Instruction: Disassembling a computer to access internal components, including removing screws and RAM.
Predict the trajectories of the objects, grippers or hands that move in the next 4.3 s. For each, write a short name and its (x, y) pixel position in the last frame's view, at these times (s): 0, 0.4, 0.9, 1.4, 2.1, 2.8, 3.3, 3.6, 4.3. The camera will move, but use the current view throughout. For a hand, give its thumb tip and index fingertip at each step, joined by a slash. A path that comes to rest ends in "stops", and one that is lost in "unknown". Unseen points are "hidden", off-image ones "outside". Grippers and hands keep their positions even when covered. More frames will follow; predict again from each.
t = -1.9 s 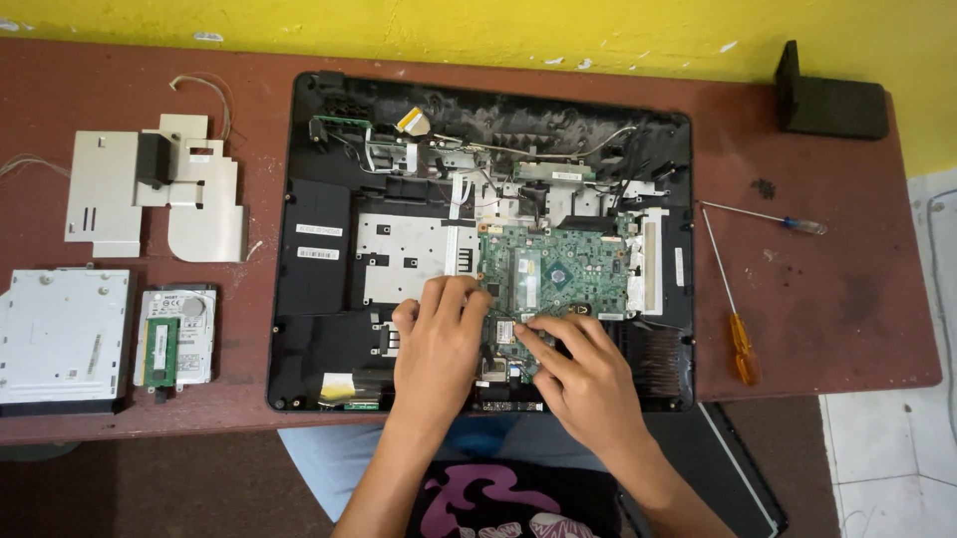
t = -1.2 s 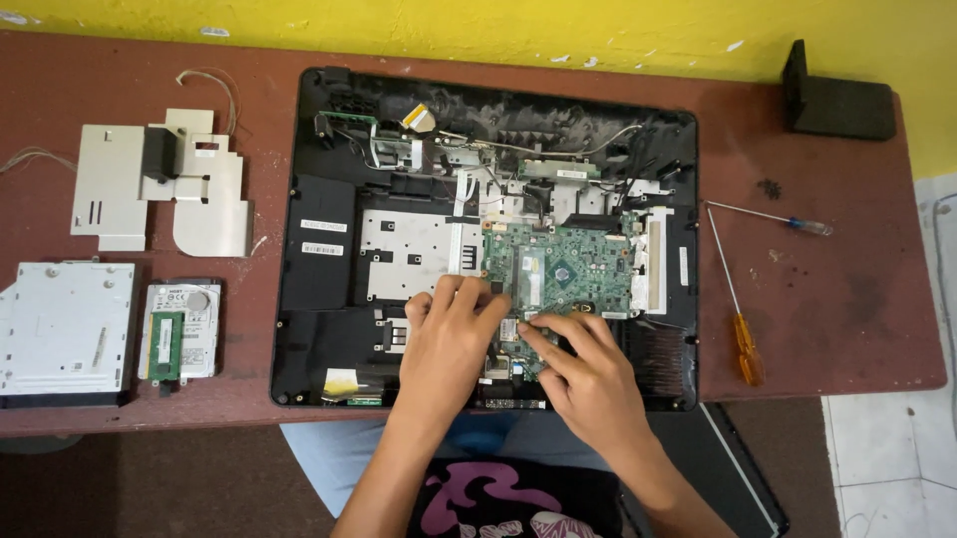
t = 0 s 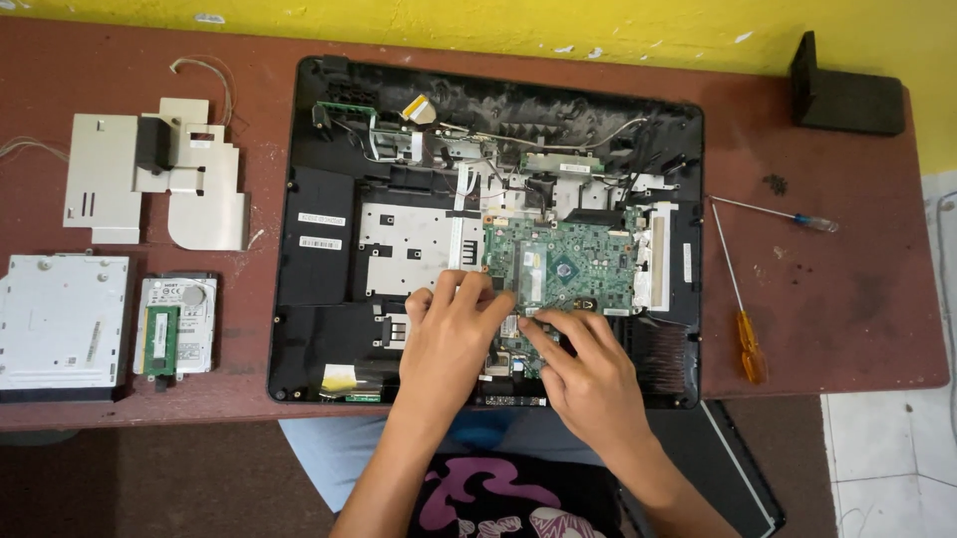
left hand: (480, 320)/(500, 309) (478, 317)/(497, 311) (483, 318)/(502, 307) (479, 314)/(499, 309) (482, 318)/(498, 308) (484, 304)/(499, 301) (500, 330)/(485, 314) (467, 340)/(449, 315) (418, 344)/(410, 307)

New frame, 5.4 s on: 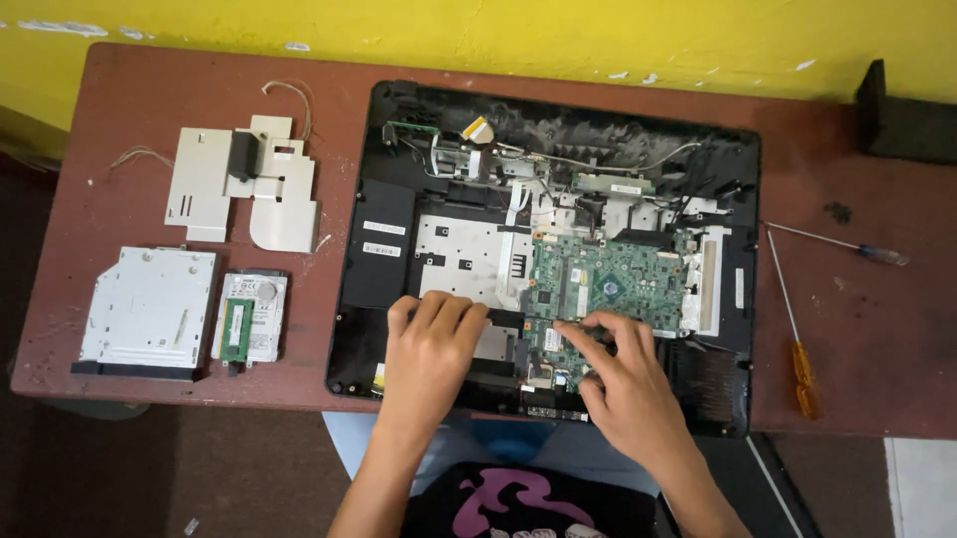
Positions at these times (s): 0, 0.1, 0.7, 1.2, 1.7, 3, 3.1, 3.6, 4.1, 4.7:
left hand: (466, 311)/(478, 319) (466, 310)/(478, 319) (498, 346)/(485, 314) (514, 356)/(506, 343) (512, 352)/(506, 333) (579, 402)/(554, 346) (580, 402)/(556, 345) (579, 398)/(561, 345) (581, 391)/(562, 345) (578, 390)/(561, 345)
right hand: (595, 371)/(559, 324) (594, 370)/(559, 325) (596, 364)/(568, 329) (622, 345)/(609, 328) (571, 372)/(581, 372) (580, 359)/(585, 357) stops

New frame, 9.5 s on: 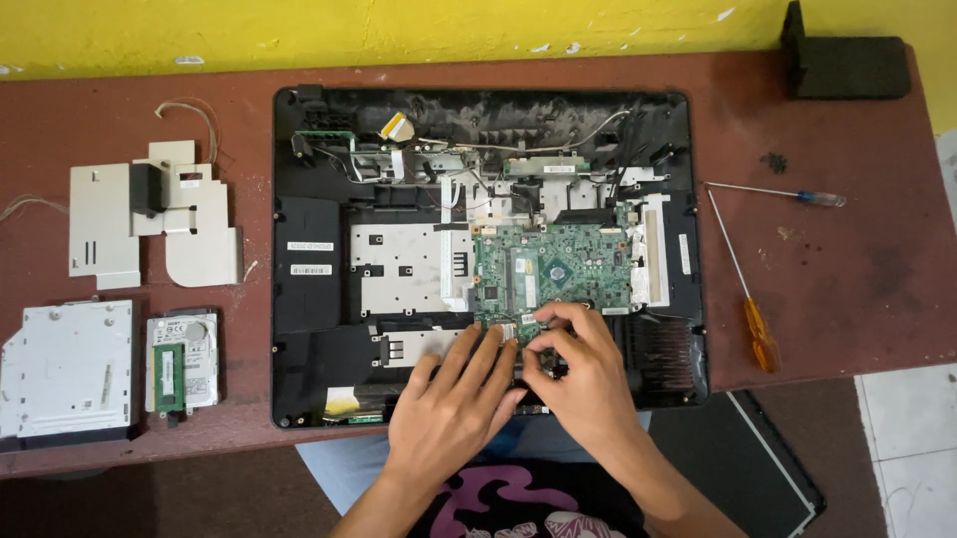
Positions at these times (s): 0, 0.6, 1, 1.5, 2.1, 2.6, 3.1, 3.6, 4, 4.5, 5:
right hand: (527, 349)/(535, 352) (528, 348)/(533, 351) (528, 346)/(533, 347) (529, 346)/(534, 347) (530, 348)/(534, 349) (529, 349)/(535, 350) (529, 350)/(535, 349) (528, 349)/(534, 350) (530, 353)/(537, 354) (528, 345)/(528, 334) (525, 341)/(530, 336)

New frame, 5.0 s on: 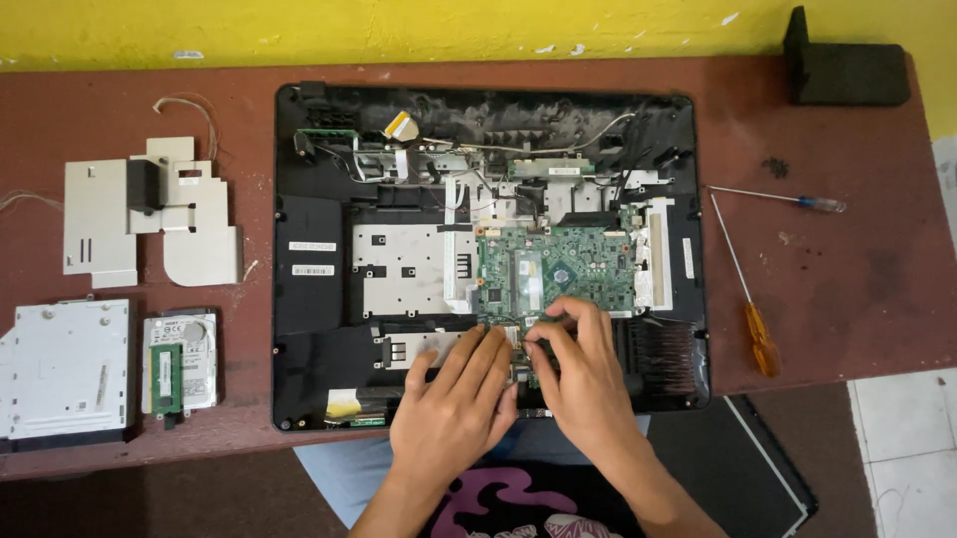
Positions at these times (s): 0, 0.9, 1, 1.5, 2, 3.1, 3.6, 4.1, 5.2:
green RAM stick: (166, 378) (166, 378) (166, 378) (166, 378) (166, 378) (166, 378) (164, 389) (142, 408) (562, 223)
left hand: (515, 380)/(508, 341) (522, 378)/(503, 334) (521, 376)/(499, 336) (515, 374)/(490, 343) (505, 379)/(483, 338) (418, 431)/(372, 400) (422, 433)/(383, 403) (422, 432)/(386, 395) (607, 369)/(578, 299)
right hand: (529, 345)/(534, 340) (530, 345)/(536, 339) (527, 345)/(533, 340) (532, 338)/(535, 326) (523, 337)/(517, 306) (154, 365)/(119, 363) (176, 358)/(125, 383) (113, 420)/(107, 422) (573, 206)/(569, 188)

